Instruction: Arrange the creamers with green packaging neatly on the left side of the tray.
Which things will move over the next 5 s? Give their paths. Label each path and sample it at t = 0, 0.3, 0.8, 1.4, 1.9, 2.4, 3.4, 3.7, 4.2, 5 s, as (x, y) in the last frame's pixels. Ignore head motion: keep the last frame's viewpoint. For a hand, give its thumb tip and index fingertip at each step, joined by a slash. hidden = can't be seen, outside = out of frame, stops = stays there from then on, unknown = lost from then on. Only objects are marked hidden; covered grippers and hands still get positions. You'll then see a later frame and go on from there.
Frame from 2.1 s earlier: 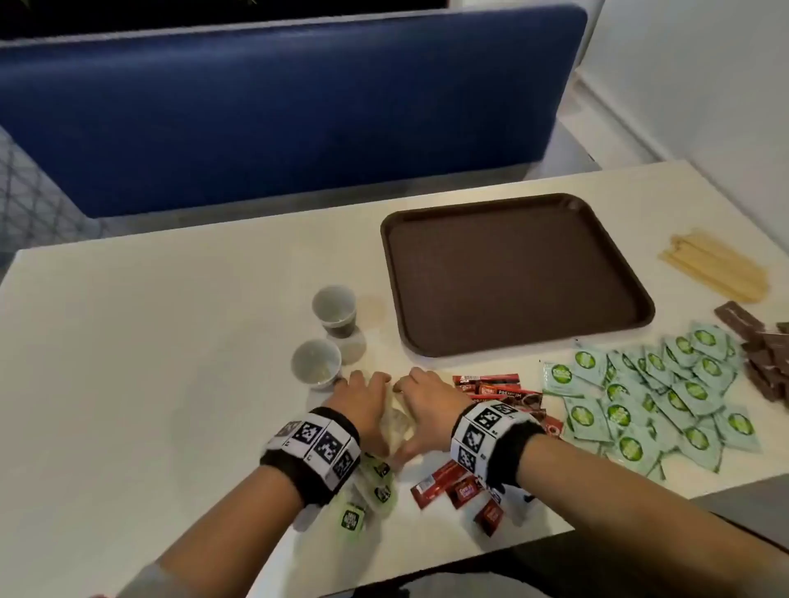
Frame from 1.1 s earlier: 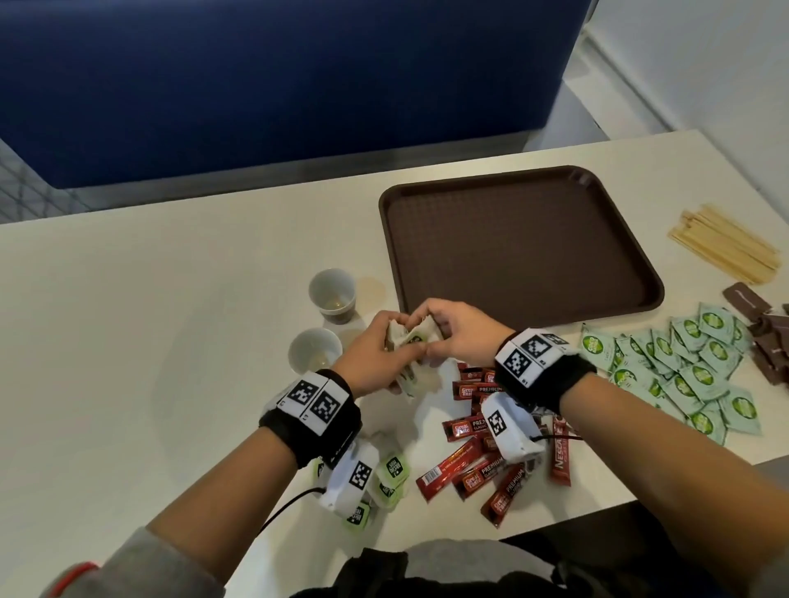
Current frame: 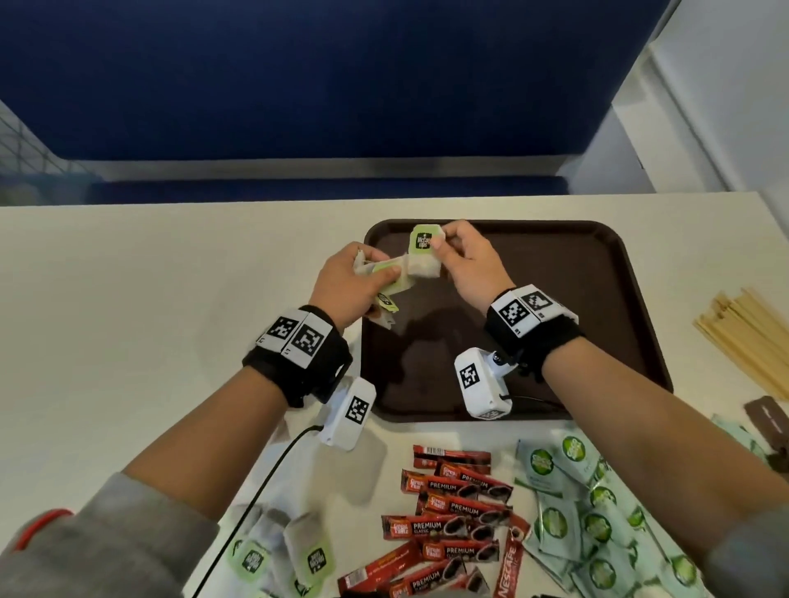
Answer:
bunch of green-tagged tea bags: (383, 284) (365, 247) (359, 230) (360, 230) (366, 235) (368, 239) (356, 241) (357, 243) (359, 245) (363, 247)
green-tagged tea bag: (424, 248) (411, 225) (391, 229) (388, 220) (384, 214) stops
green-tagged tea bag: hidden hidden hidden hidden hidden (382, 209) (386, 221) stops
left hand: (398, 266)/(388, 263) (372, 232)/(364, 226) (366, 217)/(358, 211) (368, 220)/(361, 213) (375, 224)/(368, 217) (380, 224)/(368, 221) (365, 214)/(366, 216) (367, 219)/(366, 220) (367, 220)/(366, 221) (366, 228)/(369, 222)
right hand: (431, 240)/(431, 244) (418, 225)/(419, 223) (398, 230)/(400, 228) (398, 228)/(401, 218) (397, 216)/(404, 212) (384, 230)/(382, 224) (393, 231)/(393, 232) (387, 236)/(393, 235) (390, 246)/(404, 229) (390, 230)/(398, 226)

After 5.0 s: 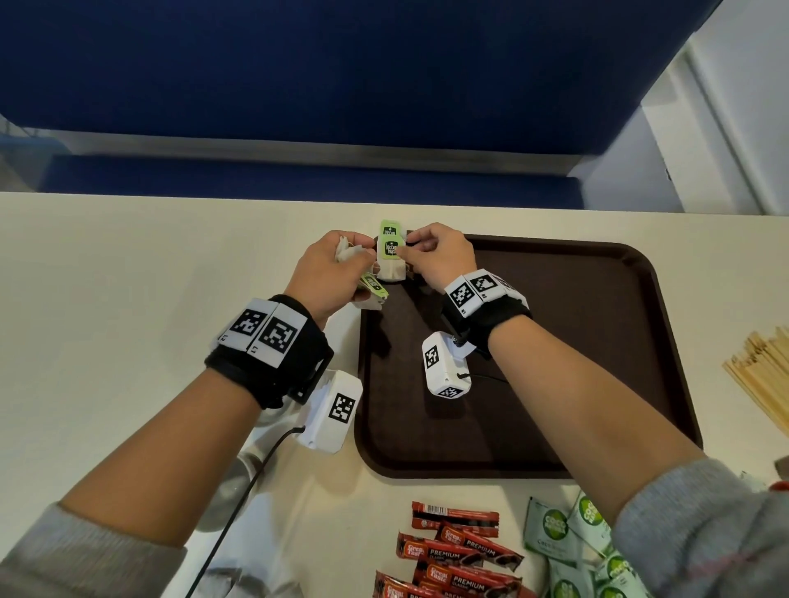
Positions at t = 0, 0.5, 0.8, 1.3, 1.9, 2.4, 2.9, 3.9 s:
bunch of green-tagged tea bags: (364, 271) (361, 271) (363, 277) (370, 294) (362, 291) (347, 278) (351, 281) (366, 283)
left hand: (369, 248)/(373, 242) (361, 242)/(358, 233) (371, 240)/(373, 248) (384, 248)/(391, 267) (377, 248)/(379, 257) (355, 248)/(361, 252) (363, 251)/(365, 255) (386, 282)/(366, 256)
right hand: (395, 245)/(405, 241) (374, 279)/(369, 266) (391, 263)/(386, 252) (410, 260)/(393, 247) (391, 249)/(393, 258) (392, 266)/(393, 272) (395, 268)/(403, 252) (375, 272)/(381, 267)

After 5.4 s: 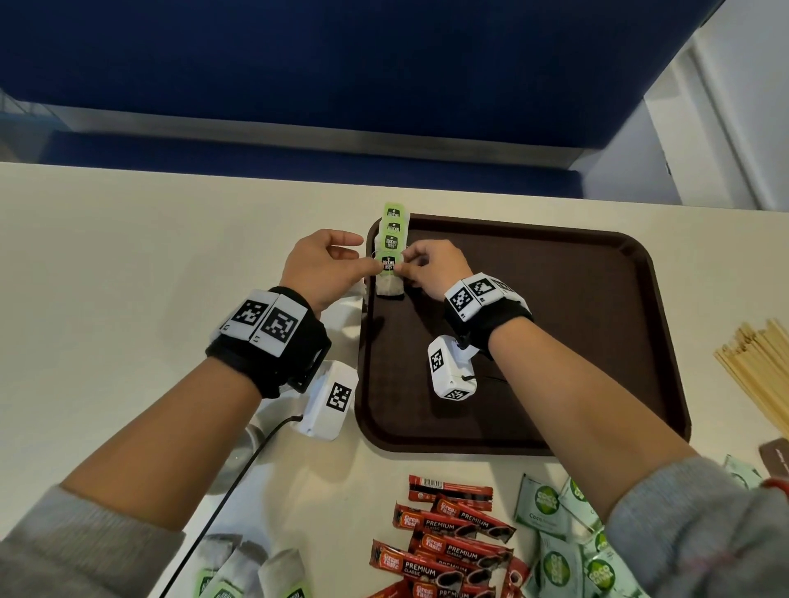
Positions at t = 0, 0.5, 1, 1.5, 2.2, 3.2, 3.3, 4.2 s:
bunch of green-tagged tea bags: (249, 571) (249, 571) (249, 571) (249, 571) (249, 571) (249, 571) (249, 571) (286, 544)
green-tagged tea bag: hidden (356, 269) (362, 266) (384, 274) stops
left hand: (384, 260)/(363, 239) (357, 274)/(368, 246) (372, 262)/(370, 243) (382, 267)/(371, 242) (389, 315)/(384, 287) (392, 353)/(387, 326) (390, 384)/(383, 357) outside/(253, 540)
right hand: (393, 265)/(398, 261) (395, 268)/(404, 252) (397, 260)/(407, 249) (387, 273)/(385, 264) (394, 285)/(400, 268) (393, 323)/(392, 306) (386, 354)/(380, 331) outside/(271, 542)

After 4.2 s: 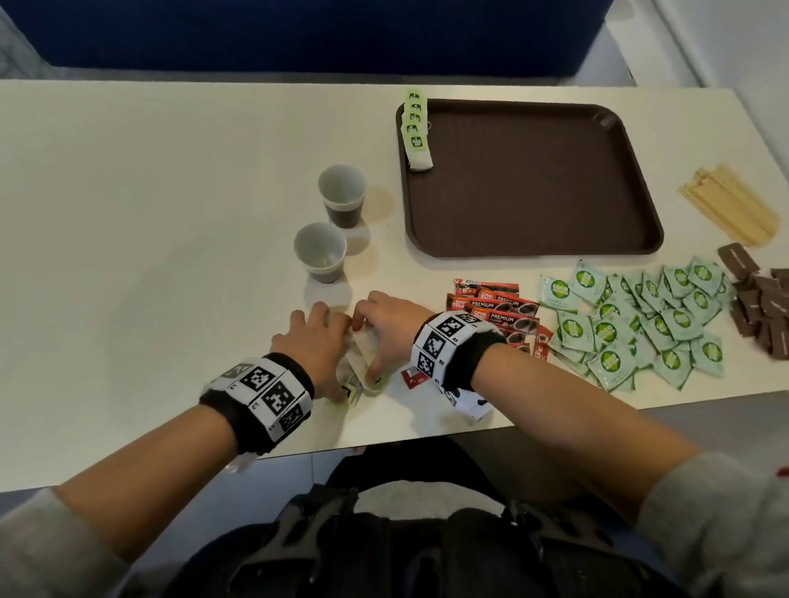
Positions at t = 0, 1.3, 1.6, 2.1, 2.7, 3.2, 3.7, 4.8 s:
bunch of green-tagged tea bags: (357, 364) (421, 229) (442, 201) (433, 179) (390, 157) (381, 152) stops
green-tagged tea bag: hidden hidden hidden hidden (460, 127) (431, 140) (426, 147) (423, 148)
left hand: (348, 400)/(343, 326) (428, 220)/(435, 209) (449, 172)/(457, 164) (445, 141)/(436, 139) (393, 123)/(388, 117) (384, 110)/(376, 106) stops
right hand: (367, 382)/(357, 326) (431, 189)/(429, 200) (449, 164)/(462, 188) (446, 150)/(436, 165) (441, 161)/(440, 156) (422, 159)/(420, 156) (422, 168)/(427, 154) (418, 147)/(424, 136)

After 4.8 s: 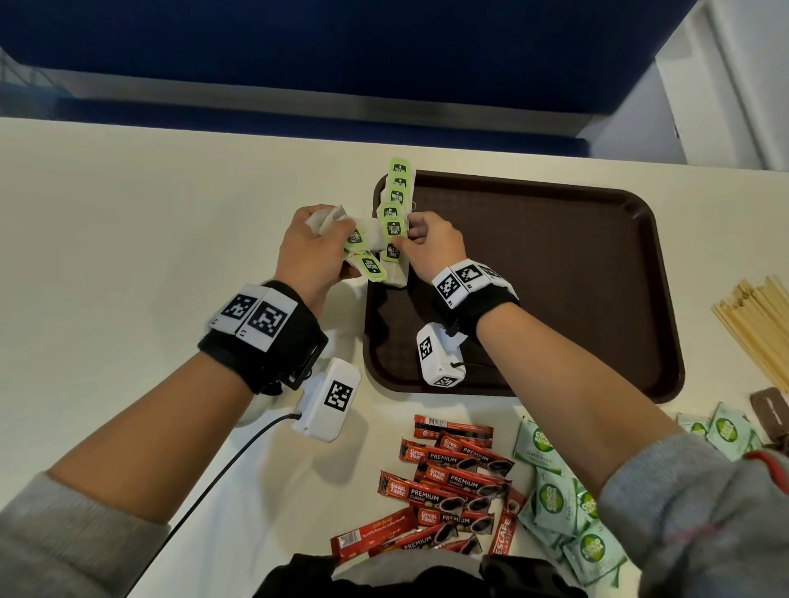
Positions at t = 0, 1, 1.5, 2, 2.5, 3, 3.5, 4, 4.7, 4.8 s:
bunch of green-tagged tea bags: (354, 240) (352, 241) (355, 241) (368, 247) (359, 257) (353, 259) (355, 261) stops
green-tagged tea bag: hidden hidden hidden (391, 263) (396, 255) (393, 295) (397, 292) (395, 292) (397, 329) (397, 329)
left hand: (349, 218)/(340, 210) (346, 219)/(341, 212) (351, 218)/(344, 211) (372, 224)/(359, 219) (382, 244)/(361, 236) (371, 244)/(354, 236) (378, 248)/(358, 238) (384, 252)/(366, 242) (367, 265)/(350, 248) (365, 263)/(348, 247)
right hand: (396, 236)/(406, 218) (394, 206)/(398, 203) (402, 193)/(406, 190) (390, 251)/(390, 242) (394, 241)/(393, 244) (394, 275)/(396, 283) (400, 286)/(412, 267) (397, 279)/(411, 266) (395, 275)/(388, 261) (404, 264)/(394, 252)

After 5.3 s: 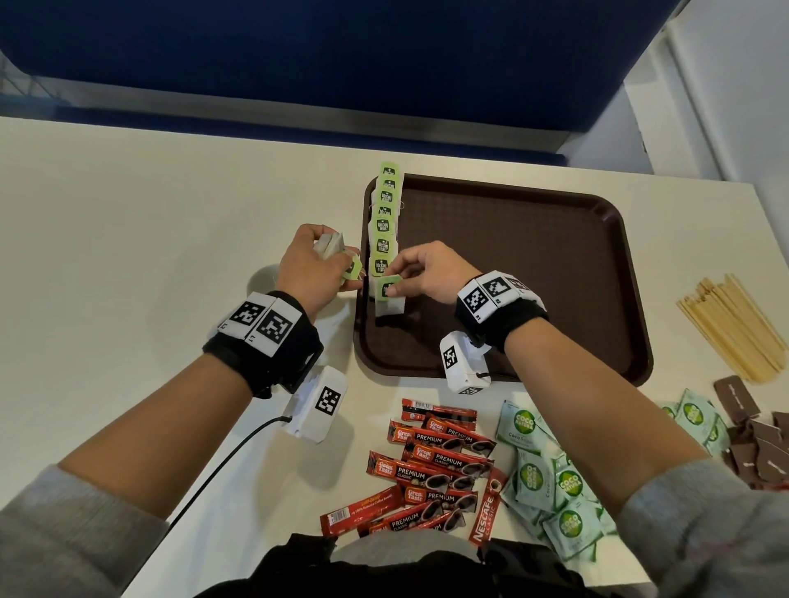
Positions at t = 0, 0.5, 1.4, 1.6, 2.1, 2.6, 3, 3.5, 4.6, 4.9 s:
bunch of green-tagged tea bags: (339, 254) (339, 256) (349, 261) (351, 264) (358, 269) (361, 290) (350, 288) stops
green-tagged tea bag: hidden hidden hidden hidden (371, 268) (387, 274) (388, 291) (381, 308) (381, 305) (382, 301)
left hand: (345, 252)/(335, 235) (347, 254)/(337, 239) (358, 259)/(346, 245) (361, 255)/(348, 246) (356, 241)/(351, 244) (380, 273)/(376, 273) (362, 268)/(371, 267) (356, 265)/(361, 261) (365, 268)/(365, 262) (368, 273)/(366, 266)
right hand: (386, 293)/(384, 279) (386, 289)/(383, 273) (382, 274)/(387, 262) (373, 249)/(378, 263) (372, 270)/(378, 257) (384, 260)/(368, 246) (391, 288)/(386, 275) (384, 300)/(377, 291) (377, 327)/(386, 290) (377, 322)/(388, 286)

